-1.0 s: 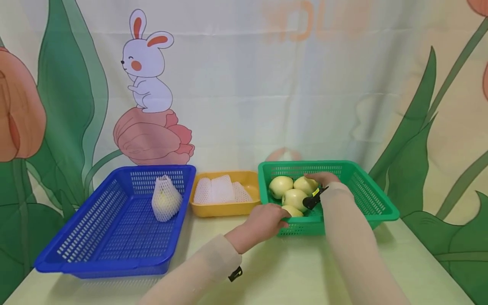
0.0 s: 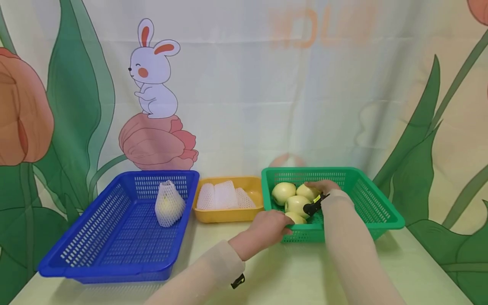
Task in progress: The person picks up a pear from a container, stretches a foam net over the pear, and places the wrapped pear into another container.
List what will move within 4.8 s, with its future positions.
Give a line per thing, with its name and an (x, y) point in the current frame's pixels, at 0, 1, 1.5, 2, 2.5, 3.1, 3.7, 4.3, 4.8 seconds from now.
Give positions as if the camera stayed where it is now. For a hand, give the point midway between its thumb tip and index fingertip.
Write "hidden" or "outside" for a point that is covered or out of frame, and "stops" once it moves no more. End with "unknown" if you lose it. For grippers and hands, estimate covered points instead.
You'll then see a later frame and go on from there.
yellow pear: (307, 192) (321, 179) (321, 162) (312, 161) (292, 170) (260, 198) (240, 221) (237, 234) (234, 236)
left hand: (282, 222) (283, 218) (275, 214) (258, 218) (236, 227) (215, 234) (210, 237) (210, 244) (208, 245)
right hand: (301, 181) (308, 169) (310, 156) (304, 155) (285, 164) (256, 187) (236, 209) (231, 222) (228, 224)

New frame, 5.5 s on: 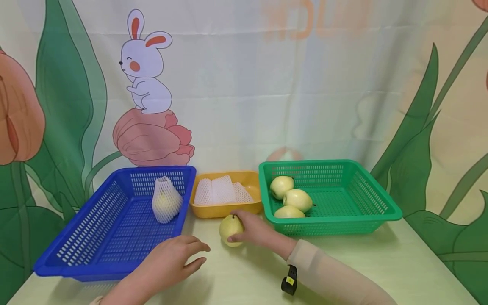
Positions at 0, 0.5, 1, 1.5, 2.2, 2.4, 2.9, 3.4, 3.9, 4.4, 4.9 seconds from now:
white foam net: (223, 189) (223, 189) (223, 189) (223, 189) (223, 189) (223, 189) (223, 189) (230, 197) (228, 193) (226, 181) (231, 173)
left hand: (206, 243) (205, 241) (203, 229) (214, 199) (227, 173) (231, 174) (229, 183) (232, 193) (225, 181) (222, 168) (220, 165)
right hand: (225, 218) (225, 218) (227, 220) (235, 244) (241, 271) (241, 271) (243, 270) (243, 270) (243, 269) (243, 261) (239, 221)

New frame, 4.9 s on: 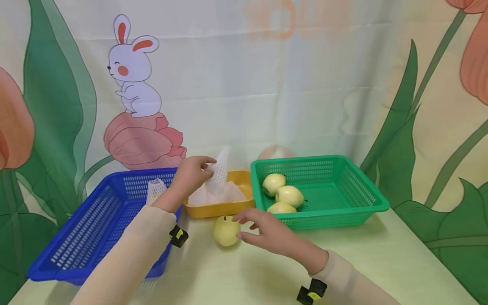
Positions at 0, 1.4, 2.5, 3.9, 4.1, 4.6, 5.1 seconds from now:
white foam net: (219, 172) (233, 180) (229, 198) (228, 224) (229, 226) stops
left hand: (212, 165) (224, 181) (216, 204) (210, 237) (214, 240) (219, 232) (219, 213)
right hand: (231, 219) (232, 185) (234, 203) (241, 230) (241, 234) stops

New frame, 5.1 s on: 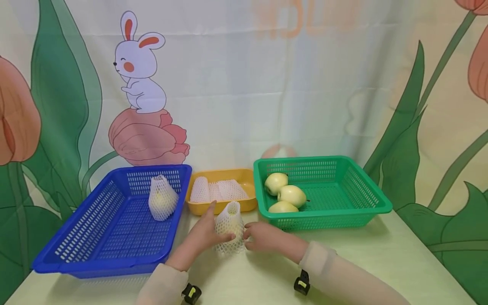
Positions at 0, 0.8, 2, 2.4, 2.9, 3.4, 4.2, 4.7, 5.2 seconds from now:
yellow pear: (230, 228) (230, 227) (232, 219) (230, 205) (219, 184) (182, 162) (149, 158) (141, 161) (132, 166)
white foam net: (230, 226) (231, 226) (232, 219) (230, 204) (219, 184) (184, 161) (150, 156) (142, 160) (133, 164)
left hand: (221, 211) (231, 213) (230, 210) (228, 198) (215, 176) (183, 159) (152, 153) (144, 153) (137, 159)
right hand: (241, 232) (245, 238) (249, 235) (246, 235) (227, 230) (197, 235) (166, 246) stops

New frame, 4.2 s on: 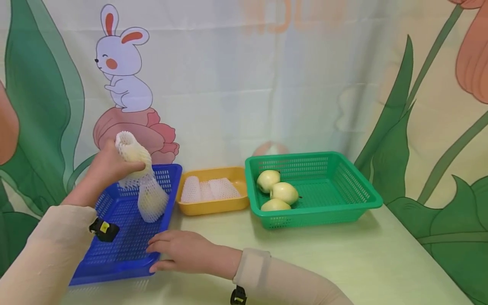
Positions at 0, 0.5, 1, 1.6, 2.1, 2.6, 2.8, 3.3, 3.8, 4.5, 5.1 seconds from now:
yellow pear: (134, 159) (126, 163) (118, 168) (120, 180) (126, 192) (126, 198) (127, 197) (127, 197) (121, 199) stops
white foam net: (133, 158) (125, 162) (118, 167) (119, 179) (125, 191) (125, 192) (127, 193) (126, 193) (120, 196) stops
left hand: (139, 153) (131, 154) (124, 160) (127, 171) (130, 184) (132, 189) (134, 189) (134, 190) (130, 164) (172, 184) (208, 199)
right hand: (156, 249) (155, 249) (155, 249) (155, 249) (155, 251) (156, 250) (156, 251) (157, 250) (155, 248) (201, 226) (240, 197)

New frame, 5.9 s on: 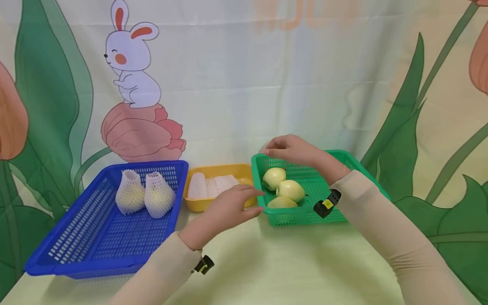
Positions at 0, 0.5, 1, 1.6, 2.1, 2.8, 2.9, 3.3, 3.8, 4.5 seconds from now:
yellow pear: (274, 178) (274, 178) (274, 178) (274, 177) (271, 179) (270, 179) (270, 179) (271, 178) (276, 178) (291, 155)
left hand: (256, 198) (268, 207) (266, 210) (264, 211) (267, 209) stops
right hand: (258, 153) (262, 139) (270, 153) (269, 165) (263, 165) (261, 166) (261, 166) (262, 166) (265, 167) (279, 150)

